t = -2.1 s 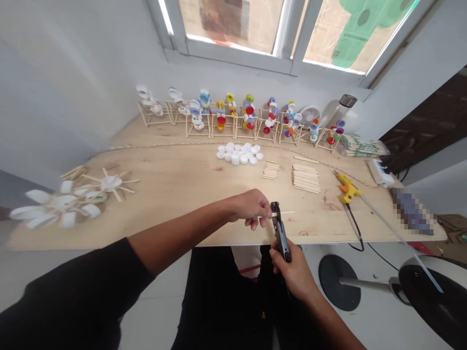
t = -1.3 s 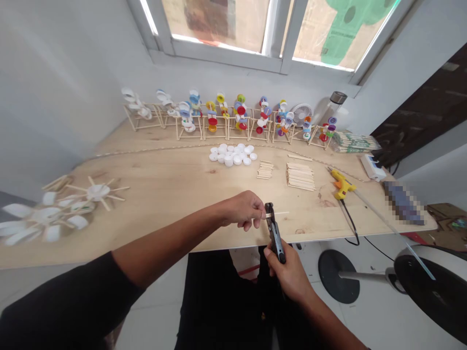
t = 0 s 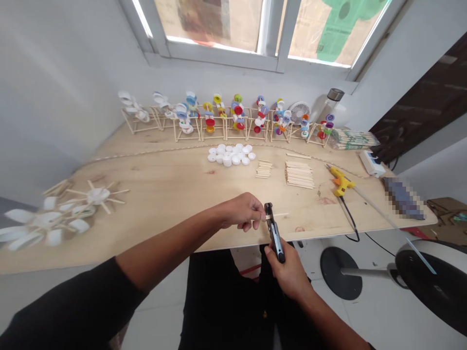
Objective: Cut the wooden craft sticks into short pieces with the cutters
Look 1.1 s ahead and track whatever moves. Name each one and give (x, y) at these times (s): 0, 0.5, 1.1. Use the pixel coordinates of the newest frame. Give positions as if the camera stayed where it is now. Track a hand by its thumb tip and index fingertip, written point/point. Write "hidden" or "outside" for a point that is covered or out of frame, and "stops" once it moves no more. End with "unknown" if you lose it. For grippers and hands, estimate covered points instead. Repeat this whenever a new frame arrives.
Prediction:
black and silver cutters: (274, 232) (280, 226) (279, 224)
left hand: (264, 221)/(263, 223) (259, 223)/(261, 219) (257, 200)/(257, 205)
right hand: (267, 248)/(265, 250) (274, 242)/(276, 247) (274, 241)/(276, 246)

